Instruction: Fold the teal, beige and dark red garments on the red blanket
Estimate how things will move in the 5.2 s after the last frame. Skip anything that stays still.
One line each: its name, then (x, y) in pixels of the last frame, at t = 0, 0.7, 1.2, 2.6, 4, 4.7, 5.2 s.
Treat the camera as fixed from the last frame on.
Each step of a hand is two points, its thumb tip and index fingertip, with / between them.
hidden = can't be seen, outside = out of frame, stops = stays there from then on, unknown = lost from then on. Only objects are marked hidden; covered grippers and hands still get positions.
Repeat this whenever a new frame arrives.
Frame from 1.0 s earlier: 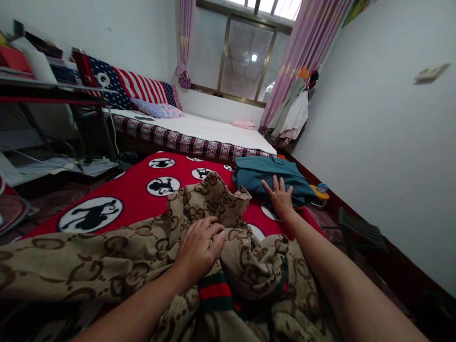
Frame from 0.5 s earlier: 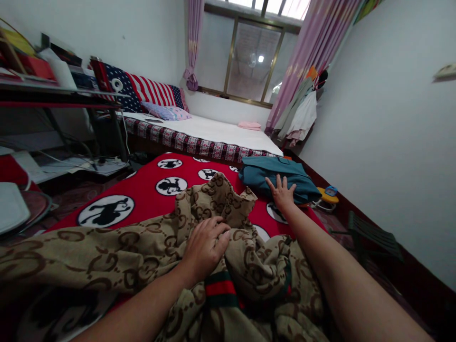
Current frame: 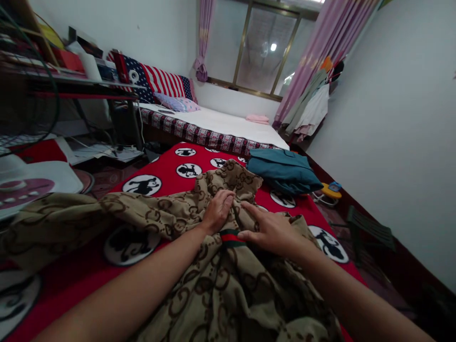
beige patterned jacket: (232, 252) (239, 238) (237, 248) (235, 241) (229, 242) (229, 242) (222, 238)
left hand: (231, 196)/(237, 196) (175, 177)/(181, 174) (183, 215)/(202, 214) (237, 222)/(235, 207) (239, 225)/(241, 213) (238, 226)/(241, 214) (206, 186)/(202, 175)
right hand: (241, 230)/(242, 203) (324, 195)/(317, 182) (352, 336)/(312, 305) (320, 234)/(323, 225) (297, 218)/(293, 217) (251, 204)/(253, 193) (252, 207)/(254, 198)

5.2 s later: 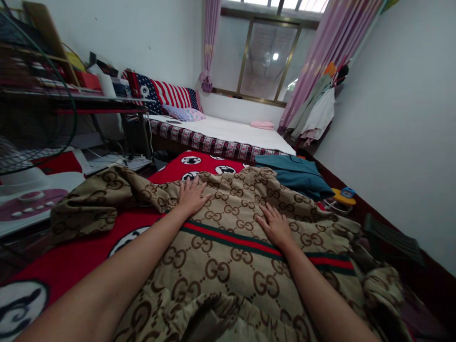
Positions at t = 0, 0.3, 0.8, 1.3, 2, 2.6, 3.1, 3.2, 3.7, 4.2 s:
beige patterned jacket: (228, 250) (234, 248) (233, 252) (235, 221) (230, 241) (233, 244) (225, 239) (226, 239) (228, 240) (239, 240)
left hand: (211, 195)/(207, 183) (210, 190)/(199, 173) (207, 195)/(212, 185) (213, 160)/(211, 153) (128, 326)/(163, 322) (226, 236)/(228, 214) (207, 219)/(209, 206) (182, 204)/(186, 190) (133, 133)/(130, 133) (237, 225)/(243, 207)
right hand: (258, 217)/(261, 206) (275, 208)/(290, 194) (278, 200)/(276, 200) (276, 170)/(288, 155) outside/(295, 332) (273, 235)/(275, 215) (240, 231)/(241, 218) (239, 235)/(239, 222) (238, 233)/(240, 222) (234, 244)/(228, 244)

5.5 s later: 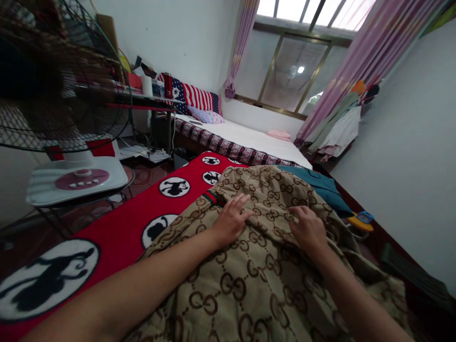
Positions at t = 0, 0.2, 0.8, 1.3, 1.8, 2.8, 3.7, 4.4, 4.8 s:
beige patterned jacket: (260, 247) (253, 246) (266, 249) (268, 247) (266, 235) (265, 227) (272, 249) (276, 259) (277, 251)
left hand: (241, 224)/(253, 212) (208, 229)/(225, 204) (230, 237)/(245, 223) (245, 213)/(251, 207) (249, 221)/(242, 203) (252, 224)/(246, 205) (252, 225)/(245, 206) (253, 224)/(245, 209) (253, 220)/(247, 206)
right hand: (295, 222)/(289, 213) (264, 234)/(260, 220) (315, 221)/(302, 209) (308, 238)/(296, 228) (271, 190)/(271, 185) (245, 177)/(249, 168) (256, 253)/(239, 239) outside/(218, 331) (255, 297)/(247, 299)

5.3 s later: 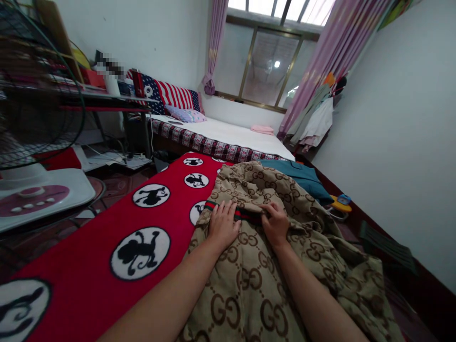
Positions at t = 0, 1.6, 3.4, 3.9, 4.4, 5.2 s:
beige patterned jacket: (260, 242) (259, 250) (259, 251) (256, 242) (260, 240) (253, 253)
left hand: (239, 219)/(236, 203) (239, 220)/(236, 202) (225, 197)/(225, 192) (246, 185)/(244, 175) (232, 184)/(235, 177) (237, 208)/(237, 194)
right hand: (263, 214)/(257, 209) (256, 216)/(253, 210) outside unknown

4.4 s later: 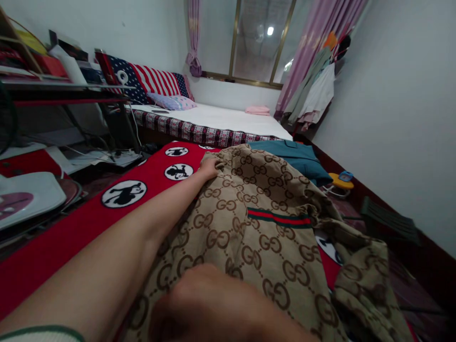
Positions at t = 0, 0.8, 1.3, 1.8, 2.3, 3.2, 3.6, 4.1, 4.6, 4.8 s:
beige patterned jacket: (246, 233) (239, 246) (243, 250) (244, 244) (247, 246) (235, 257) (234, 252) (208, 237) (217, 237) (222, 232)
left hand: (218, 172)/(222, 164) (222, 198)/(223, 183) (228, 201)/(225, 185) (229, 212)/(229, 195) (234, 214)/(242, 202) (226, 211)/(233, 192) (220, 190)/(226, 176) (203, 129)/(212, 128) (229, 194)/(233, 185) (238, 221)/(241, 207)
right hand: (149, 335)/(155, 326) (203, 251)/(209, 225) outside/(143, 339) (338, 243)/(360, 228) (434, 199)/(440, 190) outside/(328, 299) outside/(313, 304) outside/(263, 309) (203, 314)/(200, 271) (249, 221)/(245, 211)

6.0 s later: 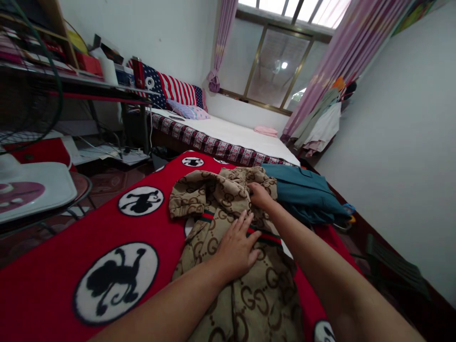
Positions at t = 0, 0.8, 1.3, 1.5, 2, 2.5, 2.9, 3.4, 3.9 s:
beige patterned jacket: (239, 252) (233, 258) (224, 253) (226, 250) outside (243, 275) (242, 259) (243, 253) (238, 250)
left hand: (258, 252)/(261, 234) (240, 231)/(252, 231) (182, 194)/(165, 183) (183, 194)/(180, 190) outside/(307, 287) (250, 249)/(242, 226) (256, 211)/(250, 208) (246, 221)/(246, 220) (230, 213)/(230, 202)
right hand: (251, 193)/(247, 188) (248, 227)/(250, 214) stops

